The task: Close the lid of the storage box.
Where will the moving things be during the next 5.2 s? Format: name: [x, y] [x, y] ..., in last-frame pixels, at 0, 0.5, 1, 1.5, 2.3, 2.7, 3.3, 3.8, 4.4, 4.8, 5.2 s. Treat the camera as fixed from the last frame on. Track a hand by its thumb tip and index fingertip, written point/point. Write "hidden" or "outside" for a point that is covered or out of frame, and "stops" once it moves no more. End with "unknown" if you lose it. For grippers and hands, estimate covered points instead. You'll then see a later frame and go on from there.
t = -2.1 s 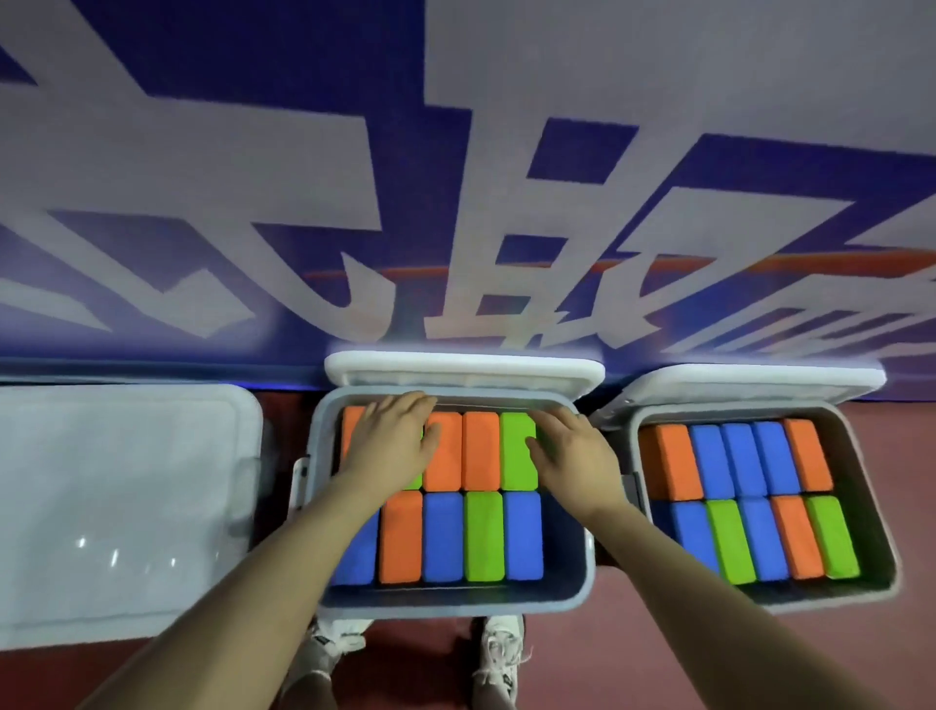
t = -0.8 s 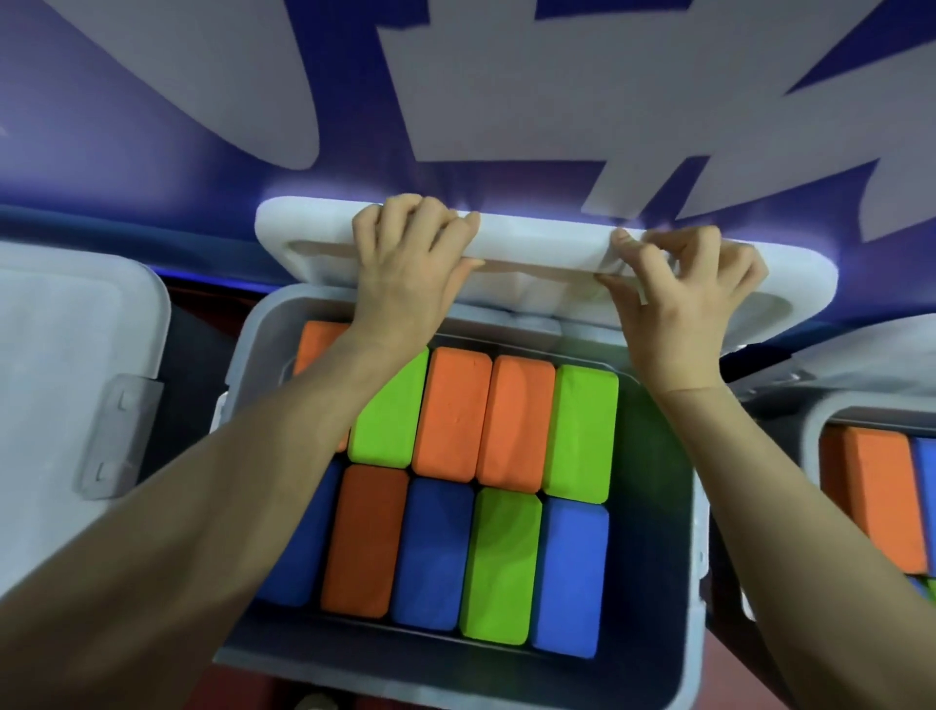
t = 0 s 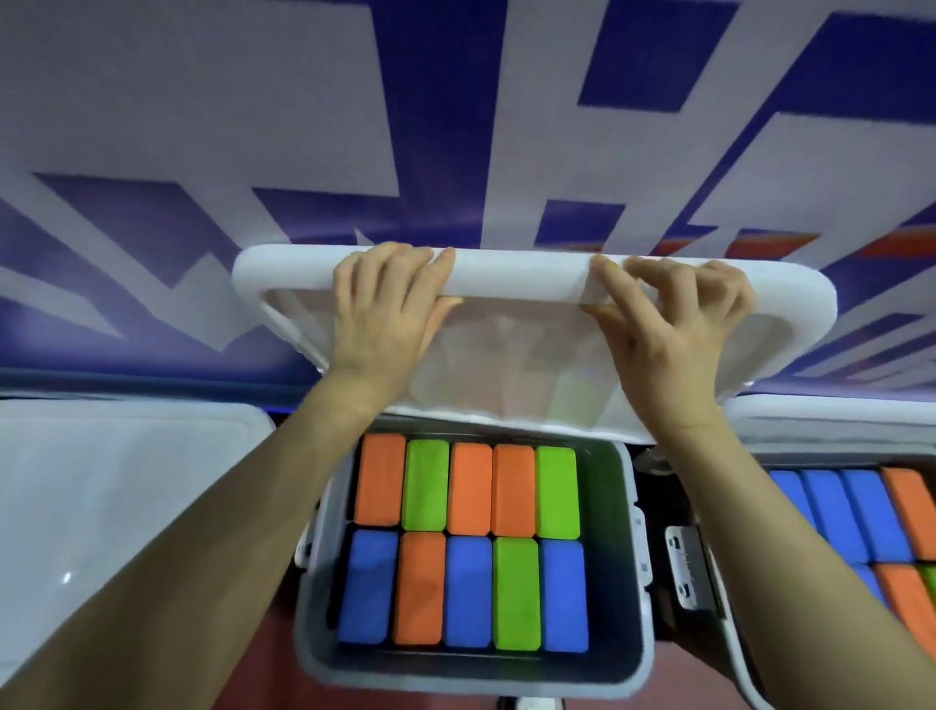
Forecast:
white plastic box lid: [529, 337] [499, 546] [491, 557] [479, 539] [474, 533] stops
left hand: [451, 285]/[440, 249] [446, 437]/[439, 393] [469, 451]/[460, 430] [455, 461]/[449, 436] [476, 502]/[470, 463] [577, 542]/[570, 496] [624, 574]/[611, 497] [617, 587]/[613, 506] [606, 592]/[608, 519] [479, 557]/[469, 509] [337, 555]/[319, 502]
right hand: [598, 283]/[610, 254] [569, 439]/[577, 403] [554, 458]/[556, 438] [536, 427]/[532, 410] [532, 523]/[537, 482] [631, 564]/[646, 530] [640, 547]/[643, 508] [623, 567]/[647, 529] [631, 569]/[640, 531] [534, 569]/[532, 540] [378, 552]/[378, 503]

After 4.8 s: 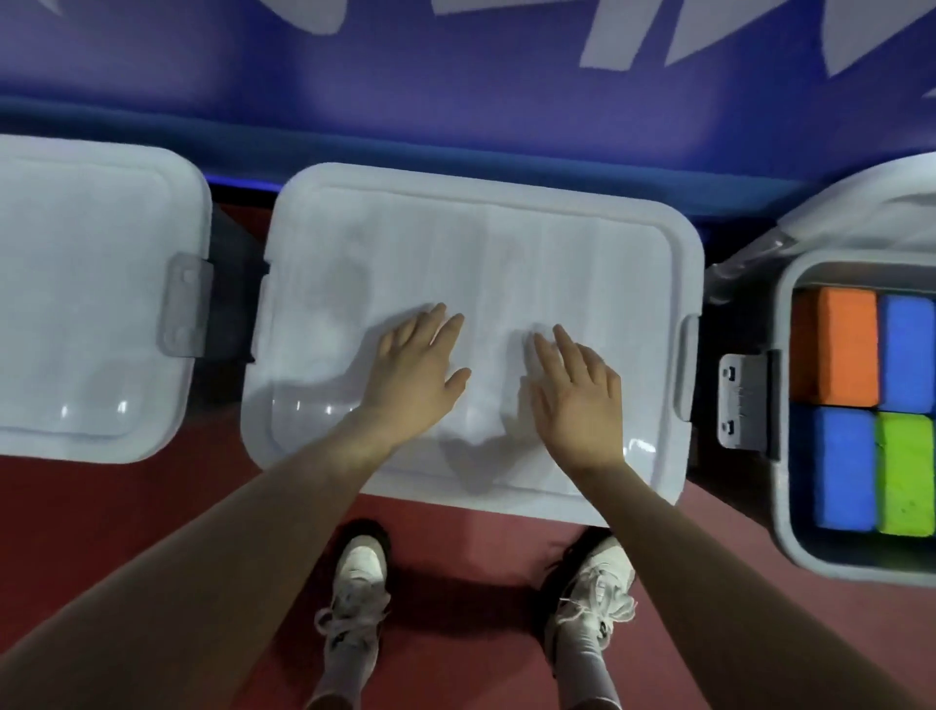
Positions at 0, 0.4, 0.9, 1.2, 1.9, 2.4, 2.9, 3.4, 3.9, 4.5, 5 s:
white plastic box lid: [856, 217] [856, 217] [856, 217] [856, 217] [856, 217] [856, 217] [856, 217] [856, 217] [856, 217] [856, 217] outside
left hand: [465, 363]/[457, 305] [288, 348]/[260, 282] [290, 329]/[255, 254] [293, 331]/[250, 250] [281, 326]/[250, 276] [258, 330]/[246, 289] [373, 399]/[363, 311] unknown
right hand: [536, 383]/[538, 352] [339, 349]/[338, 291] [319, 342]/[325, 287] [318, 342]/[325, 287] [318, 343]/[326, 286] [323, 337]/[329, 284] [523, 409]/[523, 332] outside outside outside outside

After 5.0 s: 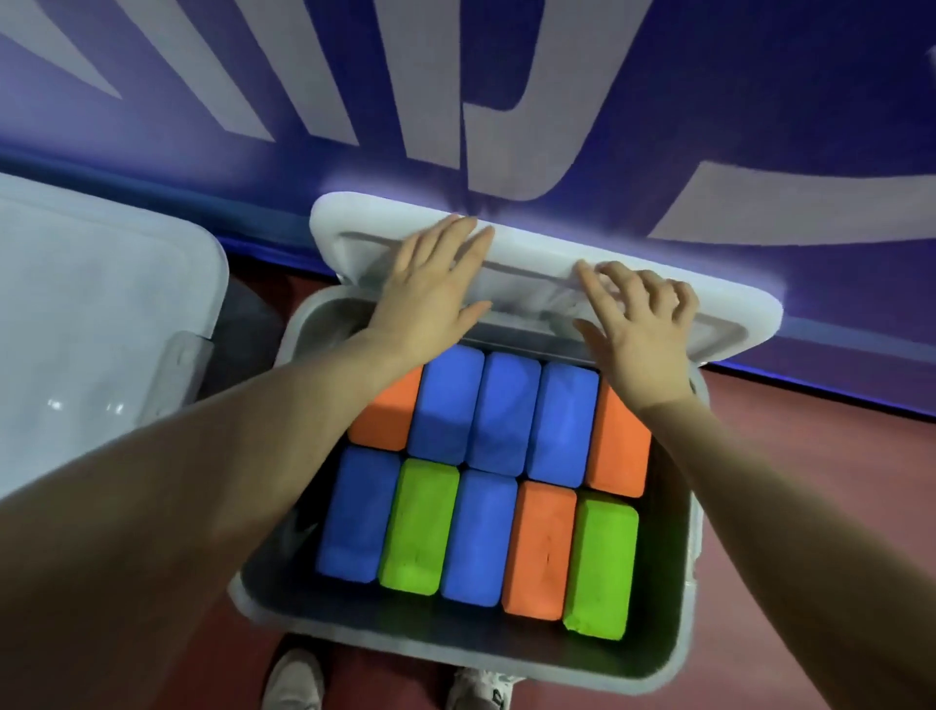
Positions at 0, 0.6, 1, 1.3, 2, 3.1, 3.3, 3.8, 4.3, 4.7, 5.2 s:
white plastic box lid: [541, 281] [551, 276] [570, 197] [577, 94] [495, 550] [483, 475] [471, 472] stops
left hand: [475, 300]/[477, 235] [491, 254]/[487, 219] [485, 109]/[481, 19] outside [430, 349]/[422, 281] [454, 347]/[446, 291] [473, 387]/[476, 328] [599, 545]/[613, 481] [655, 569]/[669, 476] [657, 568]/[668, 473] [651, 576]/[670, 478]
right hand: [588, 311]/[591, 261] [600, 263]/[601, 239] [679, 129]/[702, 64] unknown

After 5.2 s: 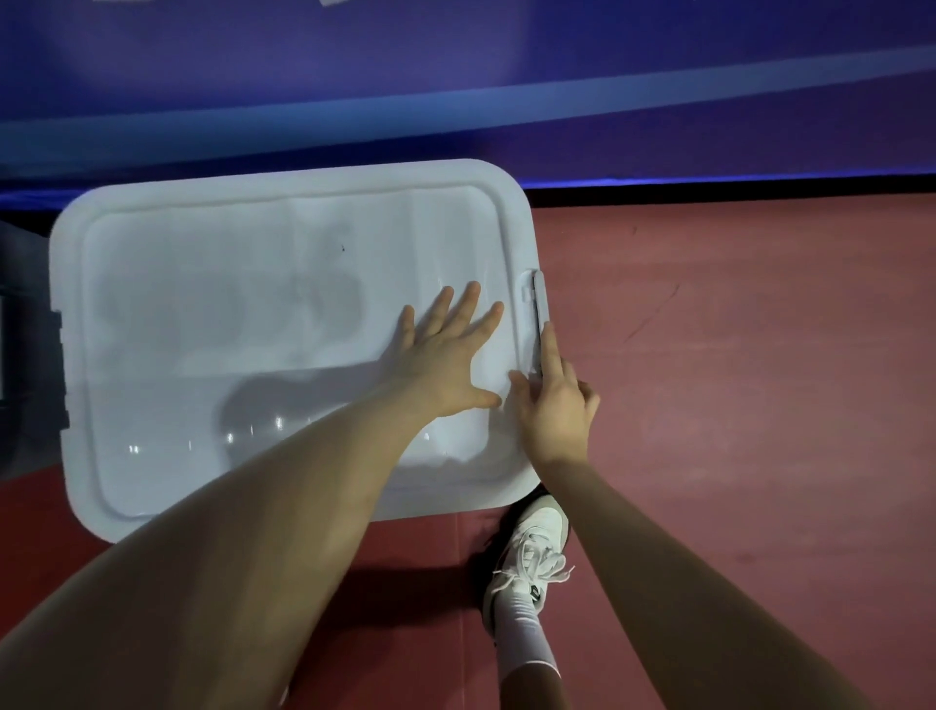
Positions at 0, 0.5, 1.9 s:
left hand: [499, 395]/[498, 297] [430, 392]/[441, 328] [69, 402]/[56, 338]
right hand: [524, 370]/[555, 319] [498, 380]/[512, 339] [121, 391]/[129, 324]

